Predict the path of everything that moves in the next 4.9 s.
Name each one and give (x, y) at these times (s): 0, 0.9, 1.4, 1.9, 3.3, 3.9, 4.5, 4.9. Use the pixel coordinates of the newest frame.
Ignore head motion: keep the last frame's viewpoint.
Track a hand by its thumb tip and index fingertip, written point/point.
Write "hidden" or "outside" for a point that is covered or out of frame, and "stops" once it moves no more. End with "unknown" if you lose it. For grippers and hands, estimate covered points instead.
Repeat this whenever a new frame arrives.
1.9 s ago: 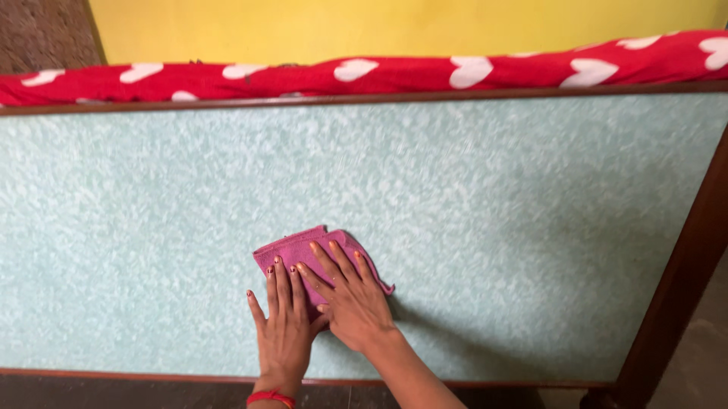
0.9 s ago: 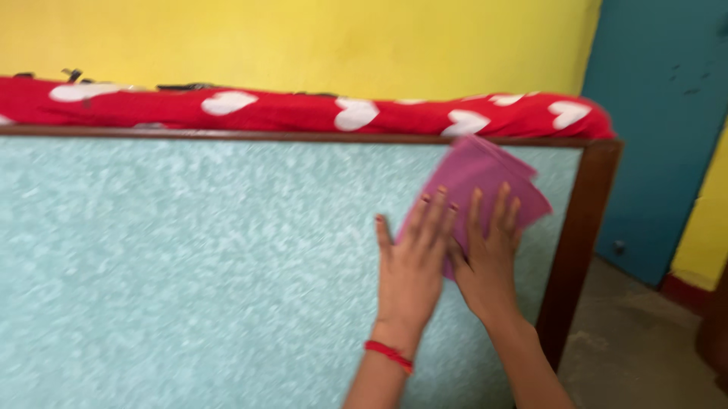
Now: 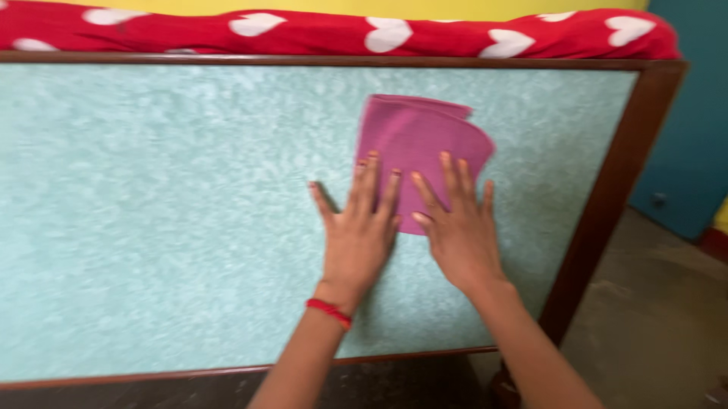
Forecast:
pink cleaning cloth: (421, 159) (357, 155) (272, 233) (503, 235) (334, 273) (522, 289) (294, 325) (306, 325)
left hand: (397, 218)/(394, 173) (336, 221)/(322, 169) (294, 286)/(261, 217) (478, 285)/(496, 221) (340, 333)/(316, 262) (485, 321)/(510, 277) (279, 377)/(271, 317) (291, 368)/(288, 314)
right hand: (415, 218)/(416, 175) (337, 203)/(338, 158) (280, 277)/(269, 235) (485, 278)/(514, 224) (330, 323)/(329, 268) (495, 329)/(516, 276) (283, 363)/(281, 314) (314, 347)/(296, 308)

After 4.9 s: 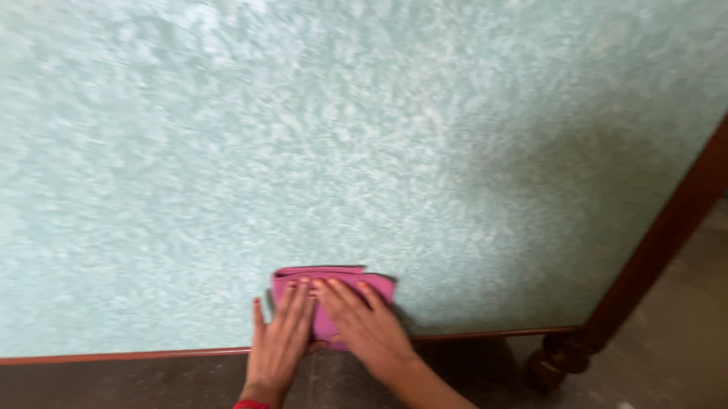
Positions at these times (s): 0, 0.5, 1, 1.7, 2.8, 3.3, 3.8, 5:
pink cleaning cloth: (332, 303) (559, 296) (527, 292) (248, 324) (537, 251) (259, 257) (471, 212) (286, 103)
left hand: (316, 346)/(312, 290) (517, 319)/(547, 283) (484, 315)/(514, 282) (261, 355)/(223, 305) (502, 306)/(522, 231) (296, 311)/(234, 244) (472, 271)/(458, 194) (322, 197)/(252, 111)
right hand: (341, 328)/(321, 288) (547, 335)/(553, 283) (489, 335)/(514, 285) (249, 351)/(223, 315) (515, 278)/(531, 235) (261, 308)/(239, 247) (468, 244)/(470, 195) (342, 192)/(288, 117)

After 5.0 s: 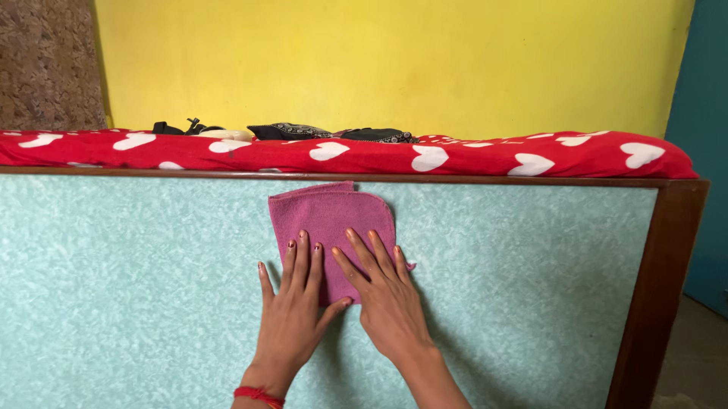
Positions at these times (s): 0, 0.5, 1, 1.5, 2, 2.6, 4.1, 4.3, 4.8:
pink cleaning cloth: (334, 239) (554, 245) (493, 245) (271, 271) (448, 259) (461, 269) (481, 346) (399, 345) (277, 381)
left hand: (352, 298)/(314, 243) (529, 299)/(533, 250) (470, 304)/(469, 254) (287, 320)/(258, 278) (447, 310)/(430, 261) (444, 321)/(436, 268) (461, 397)/(468, 339) (391, 399)/(382, 337) outside/(269, 374)
right hand: (365, 295)/(336, 247) (572, 307)/(552, 257) (483, 291)/(485, 254) (295, 316)/(271, 275) (454, 317)/(460, 266) (452, 306)/(465, 261) (467, 396)/(480, 339) (390, 390)/(392, 334) outside/(276, 371)

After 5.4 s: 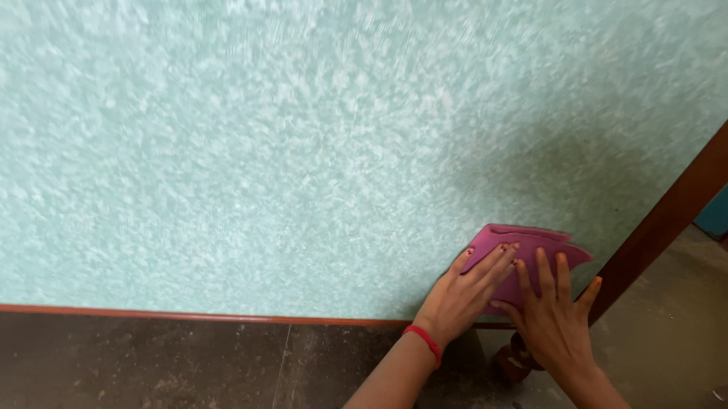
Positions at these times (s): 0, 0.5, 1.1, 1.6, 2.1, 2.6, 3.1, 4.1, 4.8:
pink cleaning cloth: (523, 265) (302, 276) (381, 279) (653, 215) (649, 214) (636, 206) (564, 219) (390, 162) (517, 75)
left hand: (486, 293)/(511, 258) (295, 318)/(281, 265) (366, 318)/(366, 268) (582, 237)/(631, 198) (571, 256)/(615, 217) (547, 249)/(578, 223) (493, 264)/(532, 227) (383, 239)/(328, 164) (386, 160)/(339, 93)
right hand: (501, 308)/(522, 265) (292, 315)/(289, 265) (385, 311)/(379, 272) (612, 228)/(669, 186) (627, 220)/(671, 186) (615, 214)/(667, 181) (536, 229)/(585, 199) (370, 185)/(363, 127) (448, 98)/(508, 10)

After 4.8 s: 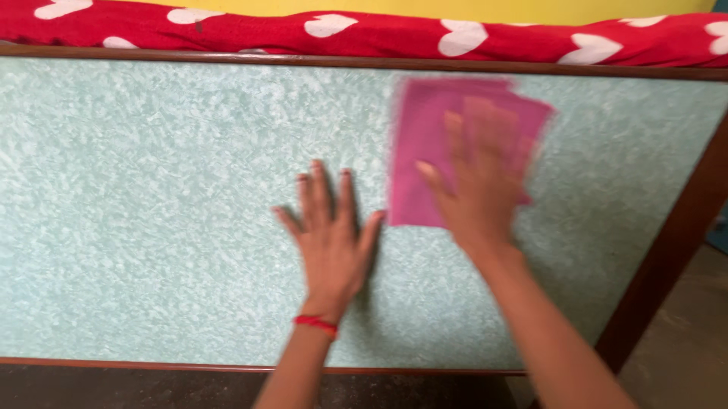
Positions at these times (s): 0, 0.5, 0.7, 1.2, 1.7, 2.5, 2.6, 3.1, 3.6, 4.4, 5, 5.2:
pink cleaning cloth: (464, 151) (324, 297) (416, 283) (377, 167) (378, 323) (291, 284) (299, 316) (488, 314) (330, 335) (551, 286) (421, 180) (570, 174)
left hand: (380, 213)/(343, 169) (223, 273)/(185, 244) (235, 270)/(193, 243) (221, 276)/(184, 251) (233, 280)/(199, 255) (223, 287)/(198, 257) (232, 290)/(204, 261) (313, 294)/(300, 261) (312, 298)/(305, 262) (337, 271)/(332, 232) (340, 185)/(316, 136) (347, 175)/(313, 128)
right hand: (419, 168)/(451, 112) (317, 341)/(290, 298) (404, 318)/(389, 280) (328, 203)/(332, 154) (388, 353)/(345, 340) (256, 315)/(239, 283) (282, 346)/(262, 324) (460, 341)/(446, 318) (299, 364)/(287, 331) (515, 295)/(528, 267) (374, 205)/(374, 155) (525, 164)/(559, 122)

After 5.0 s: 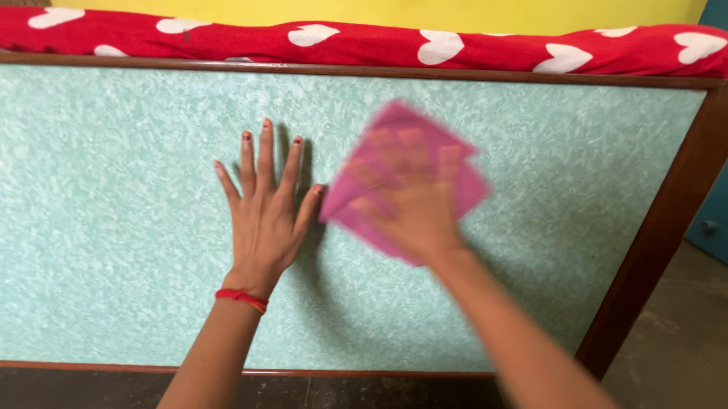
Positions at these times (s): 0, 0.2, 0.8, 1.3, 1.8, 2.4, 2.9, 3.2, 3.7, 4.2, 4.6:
pink cleaning cloth: (405, 182) (555, 173) (382, 160) (580, 217) (548, 229) (417, 292) (492, 179) (323, 191) (443, 310) (346, 267) (366, 334)
left hand: (322, 188)/(297, 139) (330, 178)/(295, 131) (321, 175)/(293, 135) (344, 198)/(314, 154) (310, 234)/(284, 196) (269, 267)/(234, 228) (289, 263)/(251, 227) (245, 268)/(202, 234) (289, 301)/(263, 265) (272, 301)/(246, 266) (276, 303)/(254, 268)
right hand: (358, 208)/(357, 158) (510, 165)/(542, 122) (331, 186)/(315, 137) (544, 202)/(585, 164) (509, 214)/(543, 178) (384, 328)/(364, 294) (440, 180)/(460, 134) (270, 219)/(262, 169) (412, 341)/(397, 308) (299, 299)/(301, 252) (345, 365)/(325, 336)

